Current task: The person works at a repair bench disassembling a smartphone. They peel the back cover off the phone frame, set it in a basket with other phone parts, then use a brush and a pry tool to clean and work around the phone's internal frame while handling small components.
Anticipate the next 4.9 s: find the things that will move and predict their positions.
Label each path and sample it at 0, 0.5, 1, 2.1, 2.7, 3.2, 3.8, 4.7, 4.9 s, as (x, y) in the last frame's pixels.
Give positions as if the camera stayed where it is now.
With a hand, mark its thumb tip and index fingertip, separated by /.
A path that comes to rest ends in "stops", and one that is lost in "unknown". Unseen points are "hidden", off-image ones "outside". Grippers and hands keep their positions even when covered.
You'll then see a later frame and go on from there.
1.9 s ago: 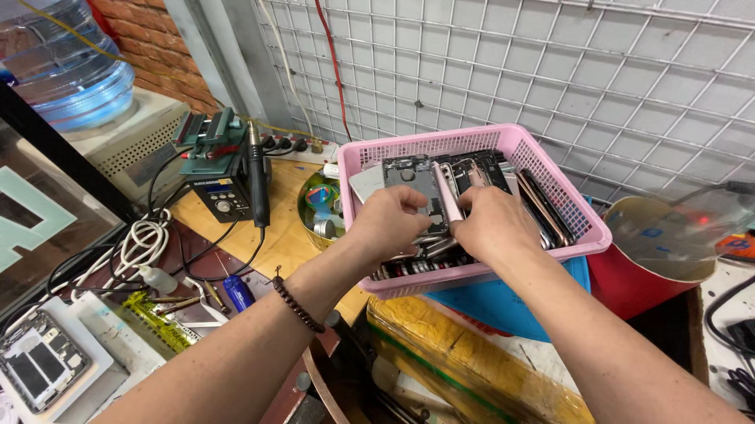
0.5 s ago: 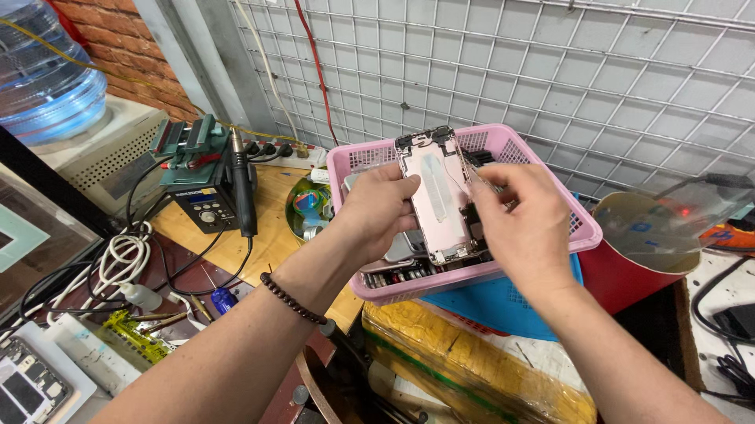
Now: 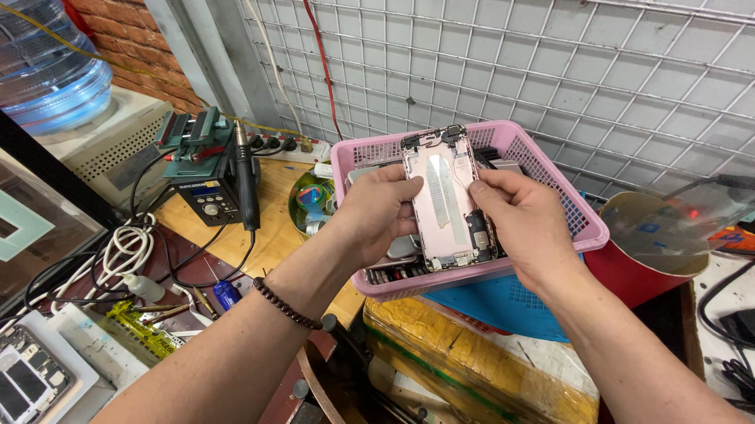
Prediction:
pink phone housing with white adhesive strips: (446, 199) (442, 206) (441, 208) (439, 213) (423, 217) (427, 217) (425, 217) (422, 244) hidden
pink phone housing with squiggly glue line: hidden hidden hidden hidden hidden hidden hidden (474, 171) (470, 196)
left hand: (421, 179)/(437, 175) (403, 146)/(421, 158) (409, 161)/(421, 166) (419, 198)/(425, 186) (404, 205)/(394, 168) (418, 220)/(408, 174) (419, 226)/(406, 181) (395, 144)/(433, 185) (439, 191)/(465, 187)
right hand: (476, 187)/(466, 180) (466, 195)/(458, 189) (469, 196)/(459, 190) (471, 200)/(458, 197) (536, 223)/(541, 211) (534, 199)/(533, 203) (516, 218)/(525, 207) (531, 175)/(526, 161) (520, 173)/(547, 103)

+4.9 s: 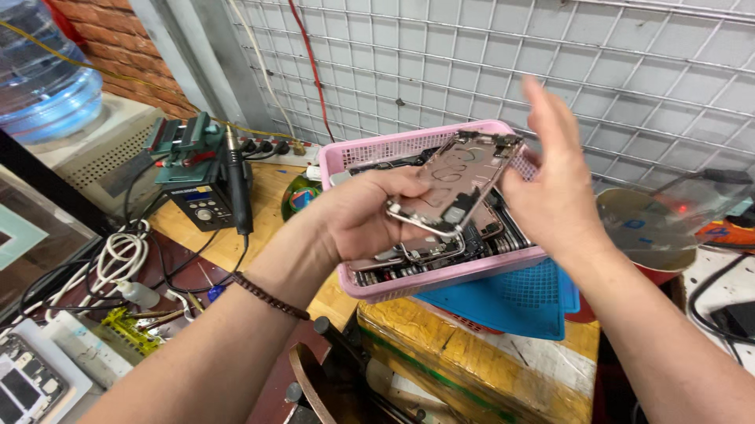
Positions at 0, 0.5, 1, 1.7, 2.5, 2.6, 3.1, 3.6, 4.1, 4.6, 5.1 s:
pink phone housing with squiggly glue line: (455, 183) (436, 199) (425, 213) (429, 214) (434, 220) (435, 222) (423, 239) (429, 238) (436, 238) (420, 202) (418, 203)
left hand: (425, 178)/(451, 175) (419, 169)/(436, 165) (415, 150)/(425, 167) (417, 162)/(427, 170) (417, 166)/(432, 171) (419, 169)/(436, 173) (422, 192)/(436, 193) (425, 195)/(438, 193) (434, 195)/(447, 192) (391, 172)/(401, 161) (397, 181)/(407, 162)
right hand: (501, 158)/(523, 89) (474, 173)/(482, 129) (458, 181)/(459, 137) (460, 173)/(468, 137) (460, 175)/(466, 138) (455, 172)/(459, 144) (442, 183)/(445, 178) (441, 179)/(445, 182) (444, 168)/(448, 163) (457, 191)/(441, 186) (452, 195)/(438, 186)

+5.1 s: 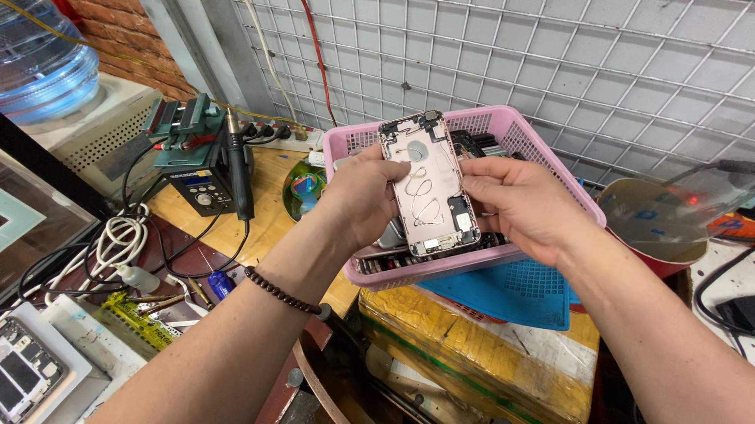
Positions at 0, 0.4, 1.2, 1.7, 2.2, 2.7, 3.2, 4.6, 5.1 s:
pink phone housing with squiggly glue line: (429, 186) (342, 193) (185, 206) (64, 249) outside outside outside outside outside
left hand: (408, 162)/(418, 143) (342, 146)/(393, 144) (185, 154)/(223, 141) (64, 213)/(78, 218) outside outside outside outside outside
right hand: (465, 177)/(450, 168) (387, 193)/(366, 179) (189, 184)/(188, 172) (50, 208)/(62, 220) outside outside outside (102, 309)/(96, 302) (80, 303)/(89, 294)

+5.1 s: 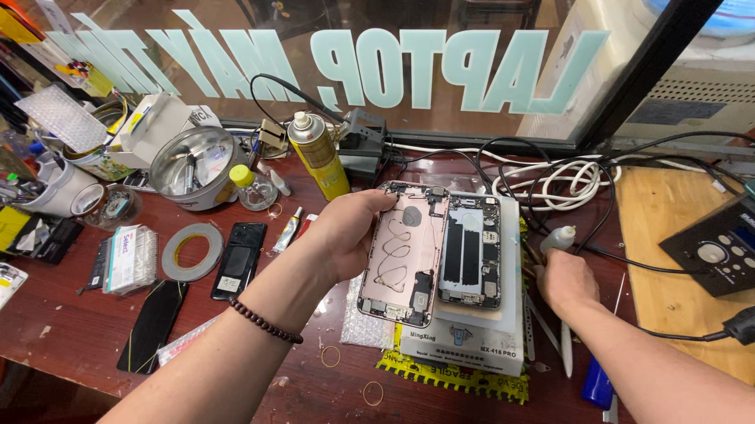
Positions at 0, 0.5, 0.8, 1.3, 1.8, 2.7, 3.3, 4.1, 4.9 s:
pink phone housing with squiggly glue line: (403, 253) (404, 253) (407, 254) (392, 255) (398, 256) (410, 266) (402, 271) (414, 280) (451, 286)
brass precision screwdriver: (533, 257) (552, 247) (573, 250) (548, 297) stops
brass precision screwdriver: hidden hidden hidden hidden hidden (629, 165) (443, 175) (427, 183) (499, 206)
left hand: (392, 196)/(407, 203) (396, 194)/(410, 202) (398, 192)/(413, 201) (383, 195)/(400, 205) (389, 195)/(405, 202) (400, 203)/(416, 214) (400, 209)/(411, 207) (414, 229)/(427, 215) (471, 237)/(475, 218)
right hand: (537, 269)/(546, 265) (553, 263)/(562, 257) (560, 277)/(569, 264) (584, 315)/(582, 321) (579, 316)/(575, 316) (591, 170)/(592, 163) (427, 172)/(442, 141) (406, 180)/(420, 161) (494, 200)/(497, 186)

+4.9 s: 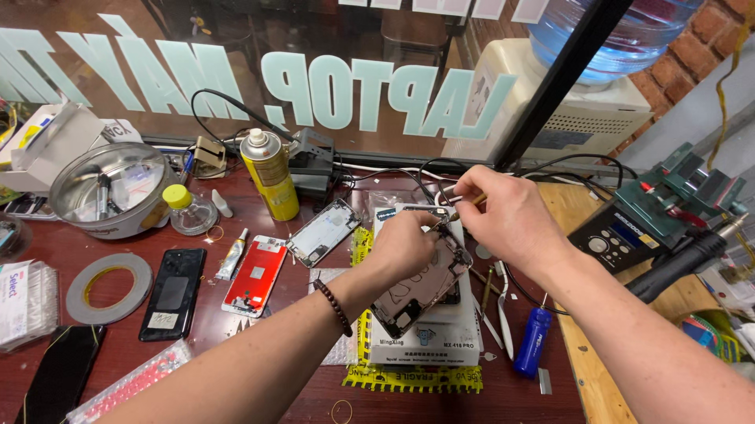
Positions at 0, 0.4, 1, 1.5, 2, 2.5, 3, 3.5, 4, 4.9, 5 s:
brass precision screwdriver: (466, 207) (478, 224) (474, 216) (477, 219) (477, 220) (477, 219) (477, 218) (478, 221) (478, 220) (462, 227) (463, 225)
left hand: (437, 237)/(437, 222) (442, 244)/(435, 242) (463, 285)/(428, 254) (458, 290)/(427, 254) (460, 290)/(428, 250) (459, 291)/(427, 250) (461, 290)/(429, 251) (461, 292)/(428, 253) stops
right hand: (462, 203)/(464, 192) (472, 223)/(472, 211) (472, 211)/(472, 200) (474, 215)/(473, 205) (471, 216)/(472, 206) (472, 216)/(468, 201) (471, 215)/(472, 204) (474, 216)/(472, 203) (474, 217)/(474, 203) (454, 211)/(458, 202) (462, 210)/(457, 198)

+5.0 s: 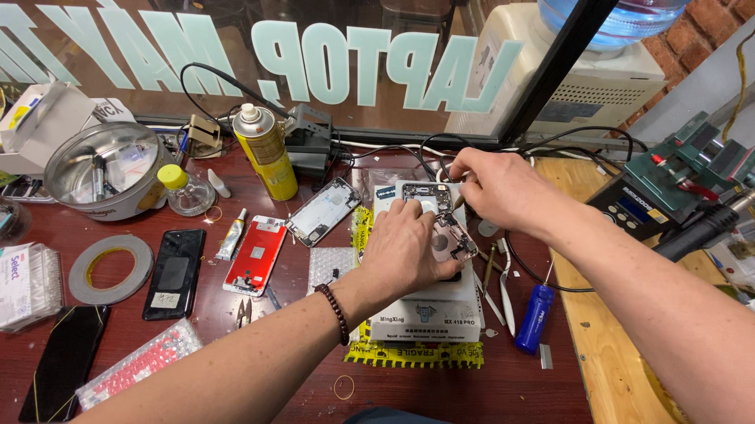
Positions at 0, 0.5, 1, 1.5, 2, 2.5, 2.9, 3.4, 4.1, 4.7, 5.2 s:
brass precision screwdriver: (462, 198) (462, 198) (475, 192) (485, 192) (484, 192) (486, 190) (482, 182) (497, 179) (500, 196) (501, 217) (502, 234)
left hand: (457, 269)/(425, 232) (459, 267)/(425, 233) (458, 265)/(428, 228) (461, 266)/(428, 231) (461, 265)/(427, 229) (463, 265)/(428, 230) (443, 216)/(426, 199) (420, 200)/(422, 197) (440, 236)/(416, 213) (456, 279)/(425, 232) (453, 272)/(424, 233)
right hand: (461, 182)/(456, 170) (462, 179)/(451, 173) (468, 189)/(465, 180) (476, 191)/(475, 180) (476, 189)/(476, 179) (478, 186)/(476, 175) (476, 175)/(478, 164) (493, 172)/(495, 163) (496, 189)/(500, 169) (497, 209)/(499, 200) (506, 227)/(507, 222)

